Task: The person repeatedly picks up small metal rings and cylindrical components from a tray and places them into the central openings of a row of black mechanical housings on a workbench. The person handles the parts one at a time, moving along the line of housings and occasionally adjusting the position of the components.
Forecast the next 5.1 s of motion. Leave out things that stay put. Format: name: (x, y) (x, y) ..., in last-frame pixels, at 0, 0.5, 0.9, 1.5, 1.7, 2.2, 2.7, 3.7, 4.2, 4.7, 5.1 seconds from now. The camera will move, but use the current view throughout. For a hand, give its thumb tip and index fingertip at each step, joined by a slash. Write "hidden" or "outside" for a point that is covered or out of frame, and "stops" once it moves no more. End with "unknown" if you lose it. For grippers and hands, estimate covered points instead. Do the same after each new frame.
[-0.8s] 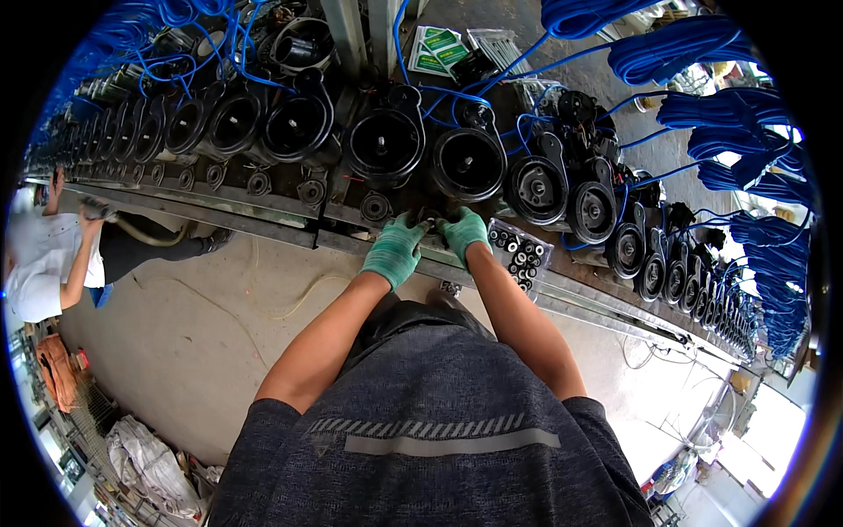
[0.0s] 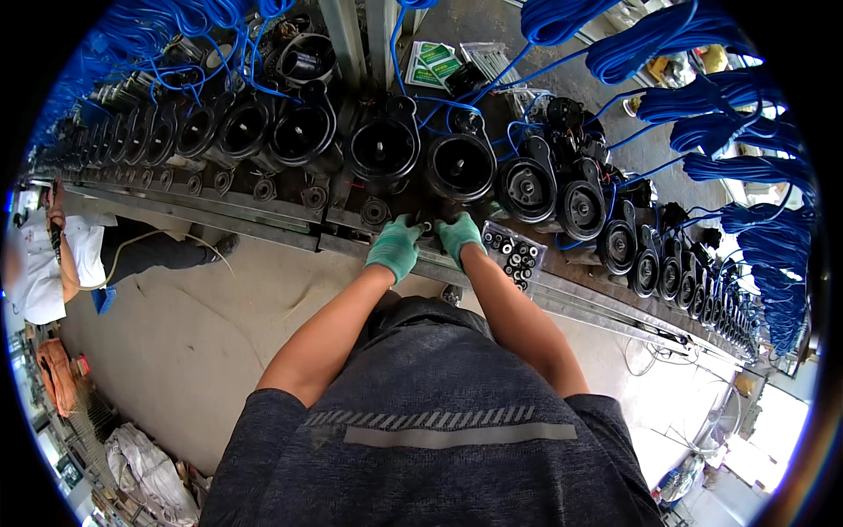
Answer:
round black housing cover: (423, 225) (423, 224) (425, 237) (443, 242) (444, 245) (450, 247) (445, 246) (439, 247) (435, 247) stops
small white-faced seal ring: (427, 227) (423, 225) (427, 236) (453, 244) (456, 248) (464, 252) (458, 251) (451, 254) (450, 252) (448, 255) (442, 251)
left hand: (412, 242)/(425, 224) (409, 234)/(404, 208) (418, 223)/(424, 217) (444, 241)/(448, 232) (447, 245)/(451, 236) (446, 245)/(460, 235) (443, 236)/(446, 232) (451, 234)/(445, 230) (437, 239)/(443, 238) (451, 257)/(453, 246) (444, 253)/(445, 240)
right hand: (439, 224)/(451, 217) (438, 228)/(438, 224) (448, 235)/(447, 229) (467, 244)/(467, 242) (471, 247)/(470, 246) (476, 254)/(472, 257) (466, 266)/(473, 264) (474, 251)/(473, 254) (483, 252)/(465, 254) (477, 258)/(466, 257) (468, 261)/(459, 253)

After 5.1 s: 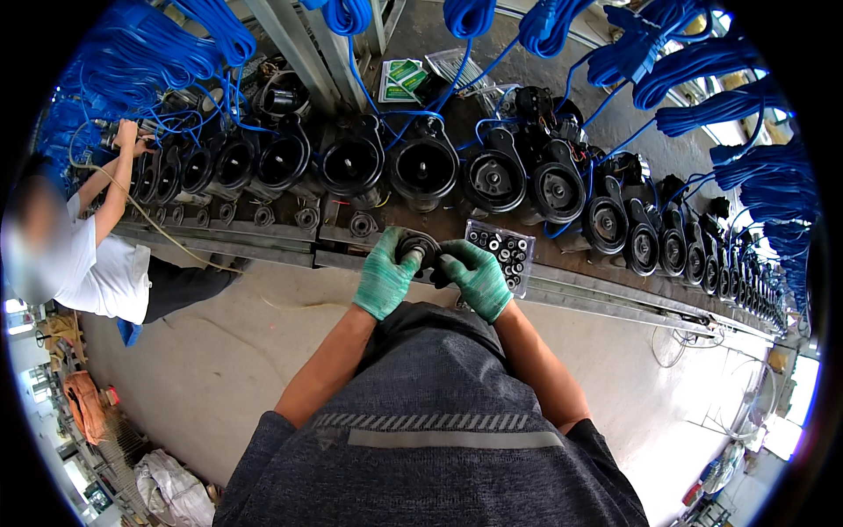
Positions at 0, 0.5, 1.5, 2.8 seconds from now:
round black housing cover: (419, 252) (447, 157) (439, 172) (439, 172)
left hand: (421, 253)/(421, 240) (377, 257)/(372, 231) (373, 267)/(371, 251) (360, 261)/(359, 247)
right hand: (442, 256)/(434, 251) (449, 158)/(451, 152) (484, 253)/(492, 241) (444, 257)/(452, 246)

